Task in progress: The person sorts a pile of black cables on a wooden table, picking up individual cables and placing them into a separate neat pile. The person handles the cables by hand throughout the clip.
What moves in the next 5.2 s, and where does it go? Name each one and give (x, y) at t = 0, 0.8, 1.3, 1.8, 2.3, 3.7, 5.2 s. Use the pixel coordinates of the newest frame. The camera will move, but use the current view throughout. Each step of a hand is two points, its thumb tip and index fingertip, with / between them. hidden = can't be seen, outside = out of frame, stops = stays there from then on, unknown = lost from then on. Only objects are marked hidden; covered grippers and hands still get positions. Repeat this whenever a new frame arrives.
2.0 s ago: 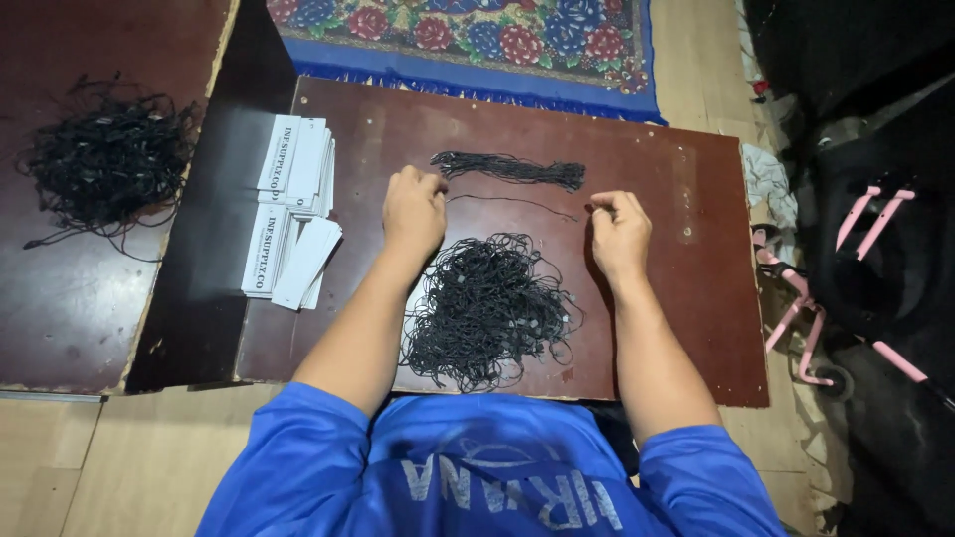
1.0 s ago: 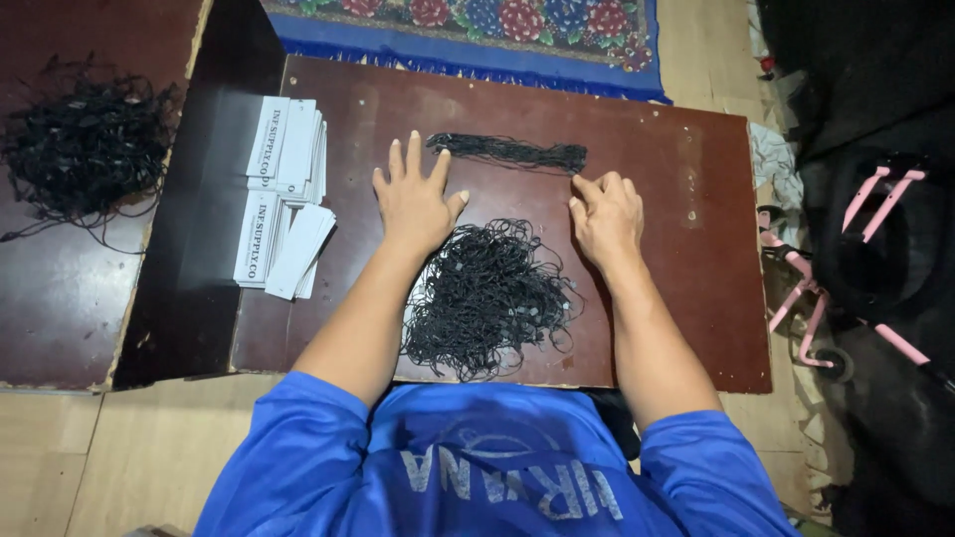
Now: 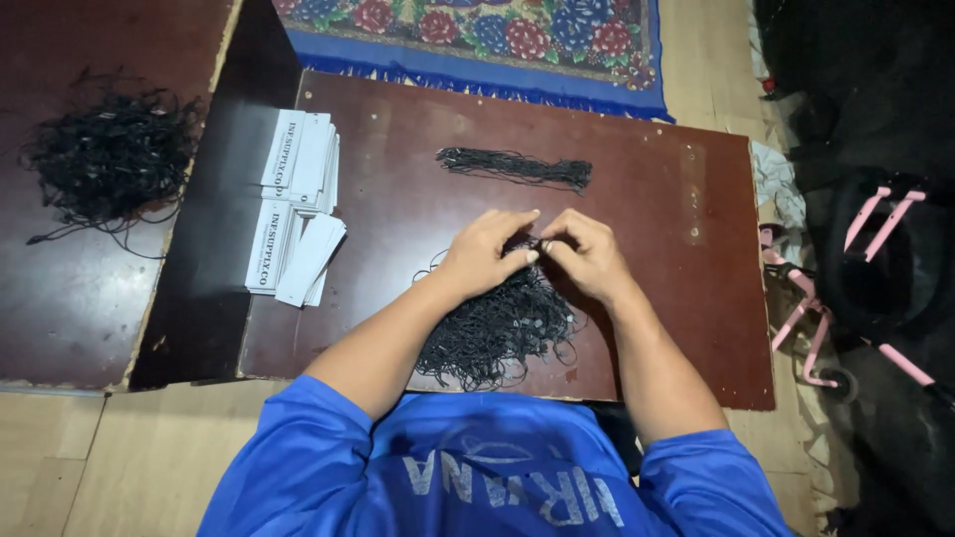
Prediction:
thin black cable: (536, 245) (535, 249) (542, 248) (541, 243) (521, 205) (520, 192) hidden
left hand: (529, 257)/(536, 220) (512, 261)/(524, 259) (546, 270)/(547, 251) (534, 256)/(536, 257) (474, 201)/(467, 202) (471, 208)/(470, 192) (486, 209)/(496, 200)
right hand: (545, 243)/(544, 238) (556, 242)/(546, 237) (551, 232)/(556, 222) (559, 227)/(564, 219) (574, 215)/(567, 205) (575, 217)/(565, 207) (556, 234)/(548, 226)

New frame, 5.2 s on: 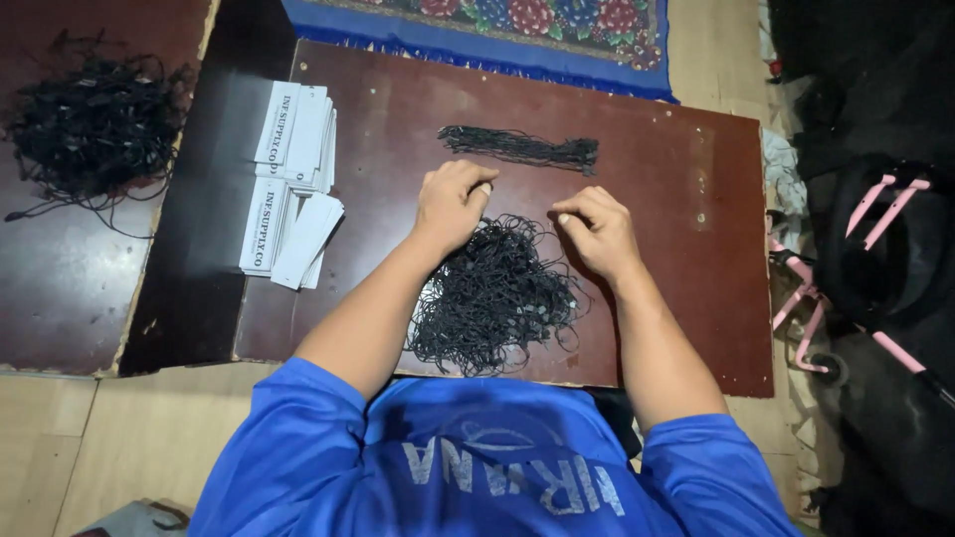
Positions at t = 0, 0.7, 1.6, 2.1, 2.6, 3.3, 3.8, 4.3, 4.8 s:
left hand: (489, 189)/(498, 179) (513, 247)/(513, 224) (525, 248)/(521, 236) (538, 246)/(537, 231) (548, 246)/(553, 202) (494, 190)/(497, 186) (546, 244)/(546, 182) (520, 213)/(524, 212) (539, 249)/(542, 205)
right hand: (560, 217)/(552, 208) (563, 219)/(557, 212) (551, 214)/(545, 201) (557, 226)/(564, 214) (550, 223)/(554, 216) (581, 195)/(576, 193) (543, 219)/(538, 216) (571, 200)/(568, 194) (541, 222)/(539, 217)

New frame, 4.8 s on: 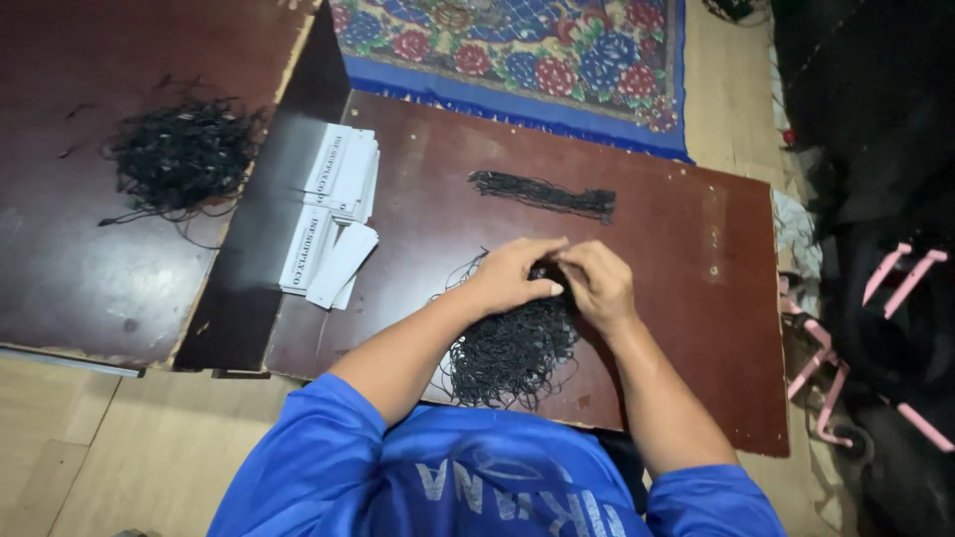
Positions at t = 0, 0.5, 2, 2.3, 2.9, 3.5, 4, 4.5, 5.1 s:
thin black cable: (552, 263) (561, 260) (550, 237) (553, 243) (545, 220) (540, 220) (539, 217) (546, 218) hidden
left hand: (558, 288)/(562, 247) (549, 269)/(546, 271) (534, 237)/(535, 241) (539, 244)/(541, 249) (489, 208)/(482, 207) (467, 208)/(466, 208) (486, 230)/(479, 204) (518, 243)/(516, 221) (524, 251)/(521, 219)
right hand: (561, 262)/(560, 257) (572, 253)/(571, 250) (579, 252)/(576, 248) (582, 252)/(577, 249) (609, 237)/(609, 232) (616, 241)/(610, 233) (600, 246)/(599, 235) (581, 250)/(577, 233) (575, 252)/(577, 229)

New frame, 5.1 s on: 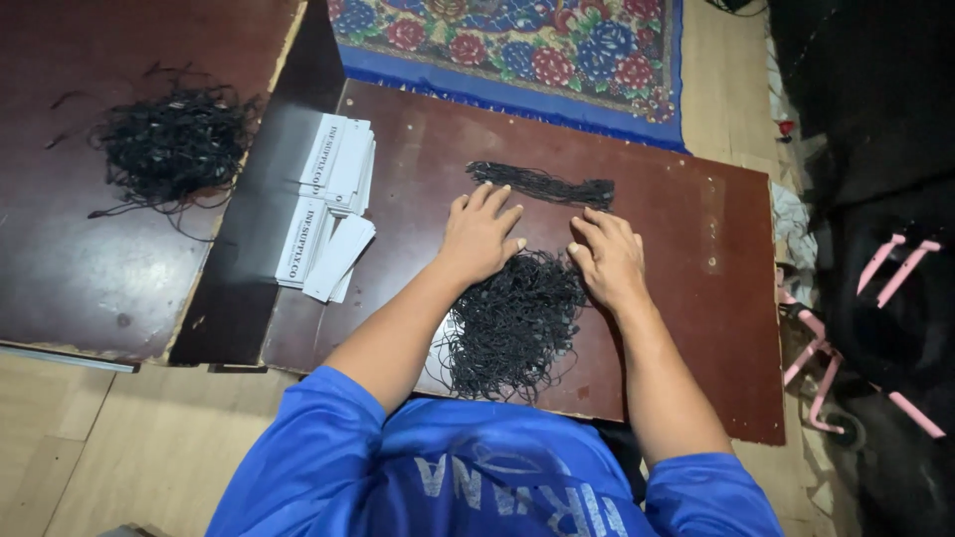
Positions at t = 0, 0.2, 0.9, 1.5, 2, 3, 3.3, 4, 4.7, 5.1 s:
thin black cable: hidden hidden (572, 257) (549, 260) (556, 254) (562, 259) (568, 256) (563, 235) (546, 217) (542, 216)
left hand: (522, 244)/(519, 212) (521, 243)/(518, 211) (520, 238)/(517, 211) (563, 283)/(570, 245) (544, 257)/(550, 255) (557, 277)/(562, 265) (557, 270)/(562, 269) (538, 244)/(545, 240) (486, 206)/(473, 204) (486, 210)/(476, 209)
right hand: (573, 245)/(576, 222) (577, 248)/(577, 232) (581, 256)/(580, 251) (557, 260)/(556, 251) (573, 249)/(563, 247) (567, 255)/(565, 250) (586, 242)/(584, 240) (588, 239)/(584, 232) (608, 231)/(608, 225) (600, 233)/(599, 227)

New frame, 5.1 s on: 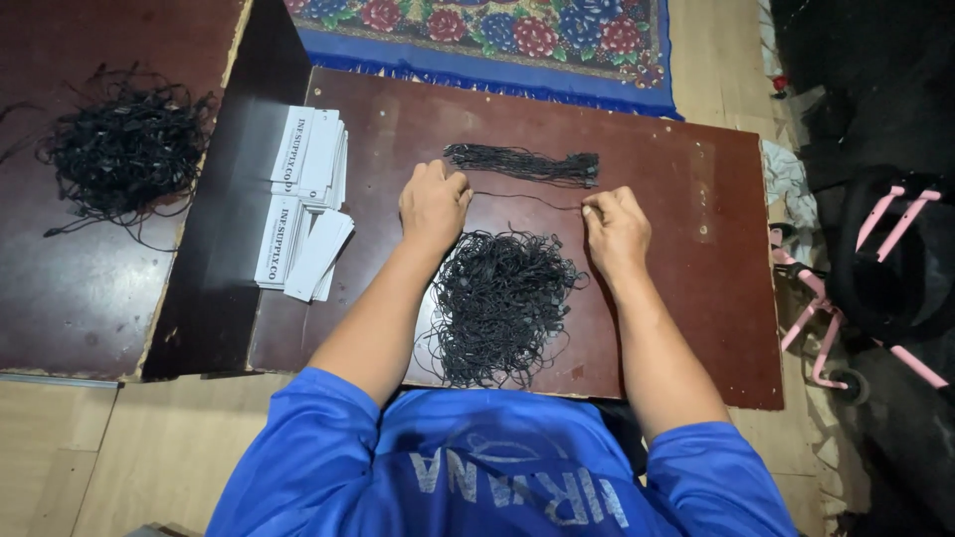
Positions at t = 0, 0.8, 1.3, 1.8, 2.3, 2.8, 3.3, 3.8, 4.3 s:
left hand: (468, 195)/(457, 194) (468, 211)/(467, 198) (475, 203)/(465, 171) (485, 207)/(471, 199) (480, 207)/(473, 186) (482, 200)/(481, 187) (517, 232)/(521, 222) (536, 241)/(546, 207) (532, 239)/(535, 241)
right hand: (587, 210)/(585, 204) (593, 216)/(588, 209) (584, 215)/(589, 197) (580, 215)/(583, 206) (580, 216)/(583, 203) (574, 220)/(568, 211) (547, 242)/(550, 233) (561, 231)/(562, 231) (568, 220)/(566, 214)

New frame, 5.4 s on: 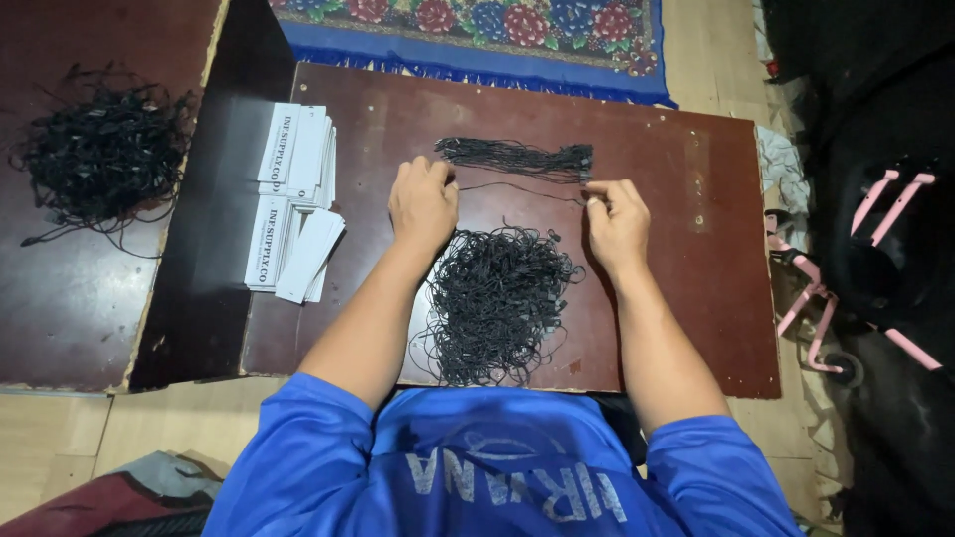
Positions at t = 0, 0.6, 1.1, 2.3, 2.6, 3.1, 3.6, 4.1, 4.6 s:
thin black cable: (519, 186) (519, 186) (519, 186) (551, 194) (530, 184) (520, 184) (518, 178) hidden hidden
left hand: (455, 187)/(448, 178) (453, 201)/(452, 202) (453, 196)/(448, 191) (480, 209)/(487, 201) (461, 197)/(467, 194) (455, 195)/(457, 195) (479, 202)/(480, 197) (494, 211)/(499, 193) (534, 255)/(535, 236)
right hand: (593, 200)/(587, 189) (592, 209)/(581, 205) (591, 207)/(583, 196) (693, 177)/(678, 180) (623, 162)/(626, 155) (577, 209)/(580, 192) (572, 216)/(570, 199) (563, 223)/(554, 202) (560, 227)/(552, 218)

